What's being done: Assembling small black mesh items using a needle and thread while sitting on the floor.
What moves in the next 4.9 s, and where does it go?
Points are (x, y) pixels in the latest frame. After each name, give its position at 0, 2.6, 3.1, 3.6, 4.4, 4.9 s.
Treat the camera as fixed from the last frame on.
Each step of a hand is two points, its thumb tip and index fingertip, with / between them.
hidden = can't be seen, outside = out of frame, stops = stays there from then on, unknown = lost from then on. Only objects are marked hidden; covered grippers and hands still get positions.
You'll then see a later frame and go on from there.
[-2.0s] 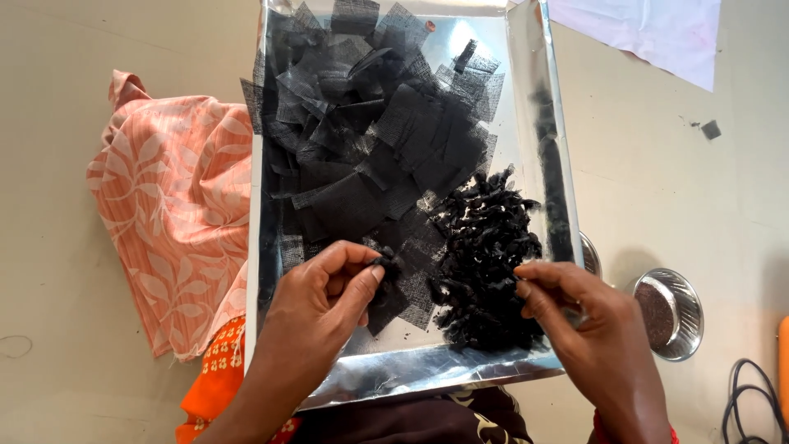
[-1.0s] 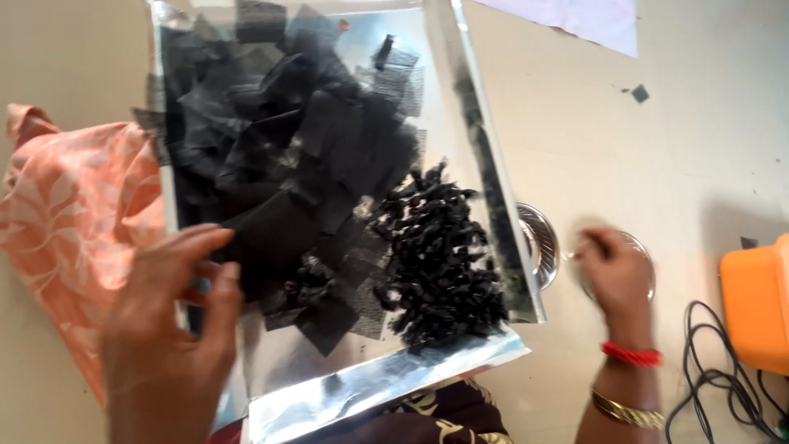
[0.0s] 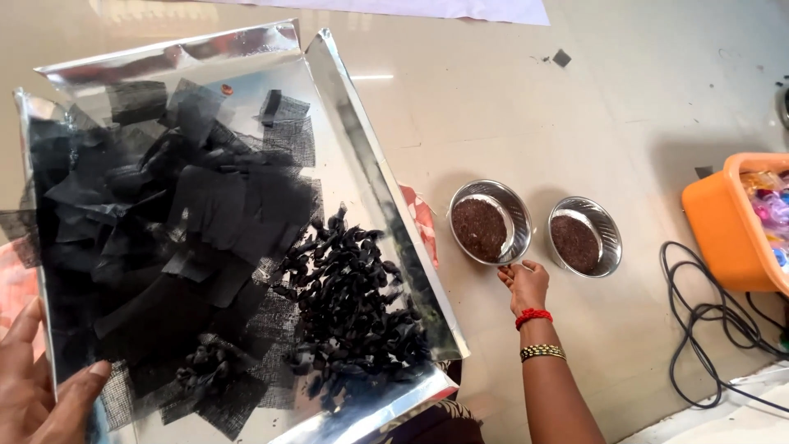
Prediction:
silver foil tray: (222, 253) hidden hidden (161, 262) stops
spool of black thread: hidden hidden (505, 412) outside (285, 308) hidden
right hand: (512, 263)/(519, 260) outside (506, 433)/(484, 416) outside/(423, 436) (382, 307)/(415, 234) unknown

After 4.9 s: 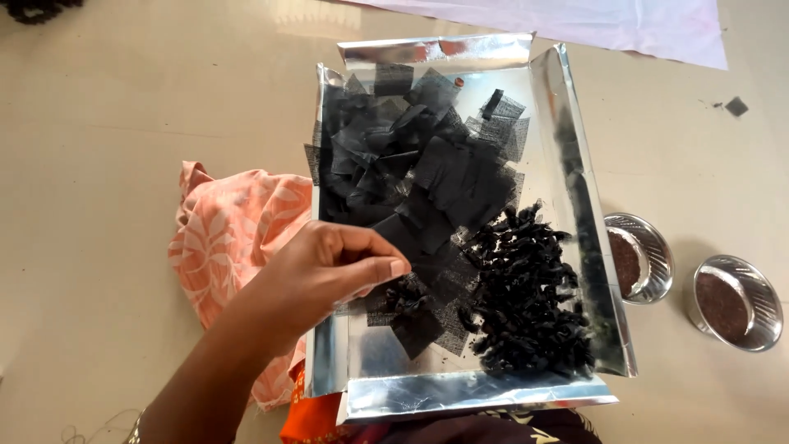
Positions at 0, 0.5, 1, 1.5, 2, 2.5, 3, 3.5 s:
left hand: (400, 269)/(406, 281) (398, 299)/(400, 302) (528, 366)/(514, 362) (398, 304)/(404, 307) (461, 285)/(456, 270) (566, 388)/(566, 389) (649, 374)/(605, 321) (696, 386)/(700, 326)

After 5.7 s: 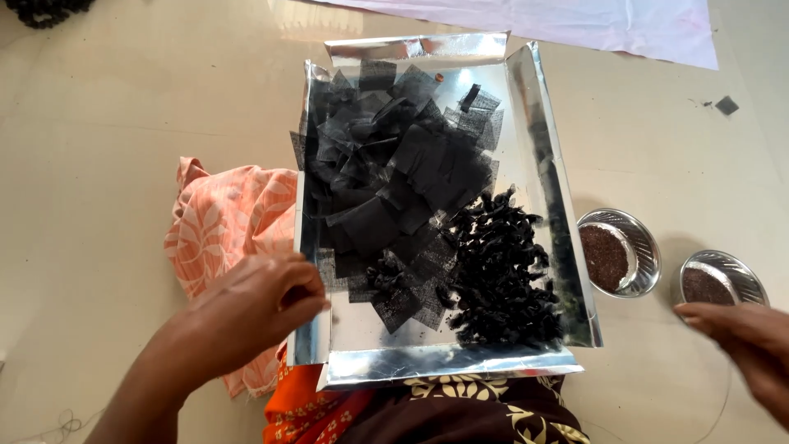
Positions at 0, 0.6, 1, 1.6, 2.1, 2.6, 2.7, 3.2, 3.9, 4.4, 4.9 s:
cluster of black mesh buds: (387, 273) (387, 273) (387, 273) (387, 273) (387, 273) (387, 273) (387, 273) (442, 273) (457, 301) (465, 307) (459, 307)
thin black thread strand: (676, 321) (612, 340) (588, 353) (612, 307) (656, 335) hidden hidden hidden hidden hidden hidden
left hand: (329, 305)/(315, 301) (489, 345)/(485, 293) (533, 355)/(533, 355) (385, 240)/(388, 244) (372, 287)/(374, 291) (456, 391)/(456, 384) (457, 391)/(458, 385) (425, 304)/(417, 301) (433, 298)/(436, 301) (448, 306)/(454, 292) (443, 304)/(447, 301)
right hand: (694, 326)/(676, 307) (640, 357)/(620, 324) (637, 375)/(611, 332) (670, 335)/(657, 311) (699, 346)/(678, 333) (453, 297)/(432, 272) (407, 301)/(386, 271) (460, 265)/(447, 260) (473, 279)/(443, 283) (471, 288)/(462, 295) (464, 315)/(452, 299)

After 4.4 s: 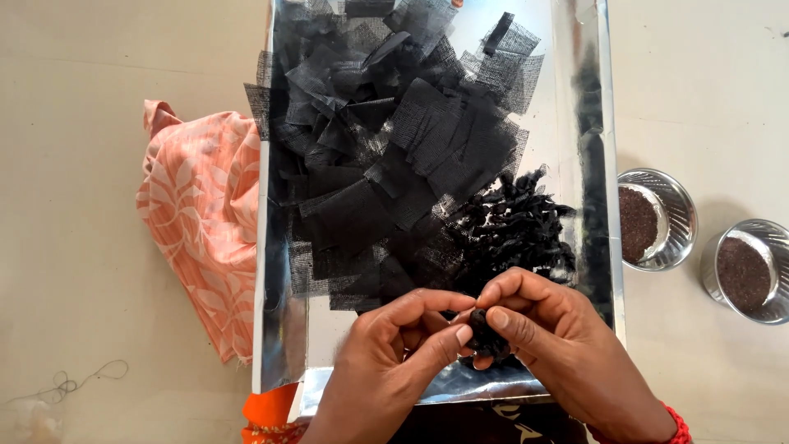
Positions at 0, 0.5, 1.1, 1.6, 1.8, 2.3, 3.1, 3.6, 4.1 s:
cluster of black mesh buds: (485, 333) (476, 332) (482, 339) (474, 326) (466, 318) (477, 314) (470, 318) (470, 327) (461, 317)
left hand: (462, 333)/(472, 311) (456, 327)/(461, 319) (460, 335)/(465, 325) (450, 324)/(451, 314) (445, 323)/(443, 301) (460, 340)/(460, 322) (450, 324)/(449, 306) (461, 338)/(452, 320) (446, 325)/(445, 318)
right hand: (494, 306)/(480, 311) (482, 344)/(468, 316) (489, 324)/(476, 324) (504, 313)/(467, 299) (502, 311)/(467, 294) (503, 302)/(474, 298) (492, 319)/(474, 304) (483, 333)/(473, 316) (485, 334)/(467, 304)

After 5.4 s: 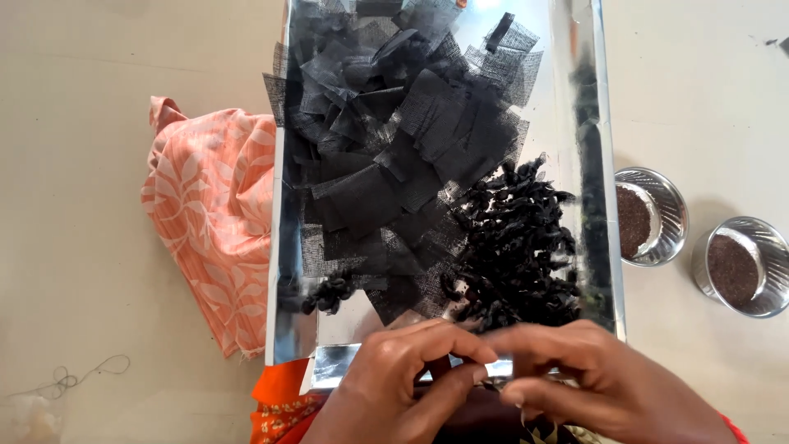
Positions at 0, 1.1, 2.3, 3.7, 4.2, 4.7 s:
small twisted black mesh piece: hidden hidden hidden (451, 286) (435, 278) (453, 294)
left hand: (476, 378)/(483, 363) (395, 240)/(400, 244) (474, 395)/(477, 387) (447, 299)/(457, 295) (432, 297)/(431, 292) (448, 309)/(443, 305)
right hand: (507, 386)/(478, 354) (672, 341)/(657, 321) (529, 311)/(494, 282) (471, 296)/(464, 288) (465, 323)/(454, 279) (497, 296)/(486, 307)

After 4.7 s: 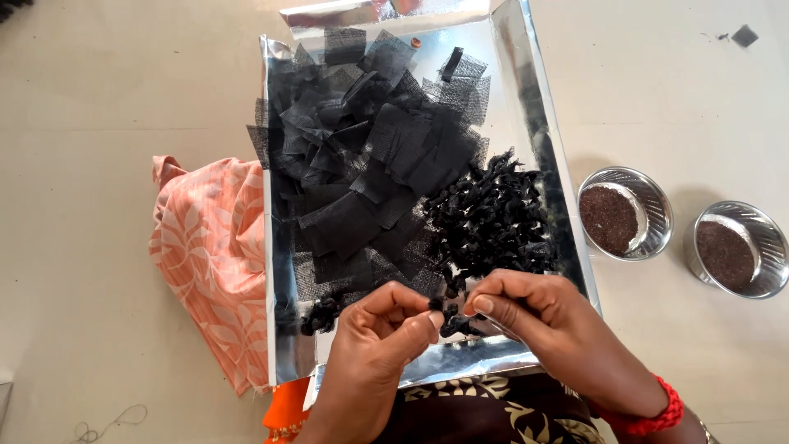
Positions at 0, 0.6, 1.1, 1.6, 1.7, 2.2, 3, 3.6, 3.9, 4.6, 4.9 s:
small twisted black mesh piece: (436, 306) (450, 317) (443, 306) (447, 312) (457, 314) (435, 289) (435, 306) (449, 313) (430, 296) (436, 298) (409, 303)
left hand: (433, 320)/(429, 318) (444, 325)/(444, 313) (438, 315)/(441, 308) (443, 322)/(445, 318) (449, 324)/(448, 321) (424, 305)/(430, 300) (424, 307)/(438, 305) (439, 319)/(445, 313) (421, 301)/(427, 299) (419, 308)/(434, 295) (401, 303)/(417, 299)
right hand: (477, 304)/(470, 315) (485, 303)/(465, 287) (469, 362)/(455, 359) (504, 333)/(495, 340) (518, 331)/(502, 327) (468, 324)/(437, 291) (633, 292)/(610, 278) (502, 295)/(482, 251) (463, 314)/(425, 280) (446, 357)/(412, 345) (581, 272)/(549, 266)

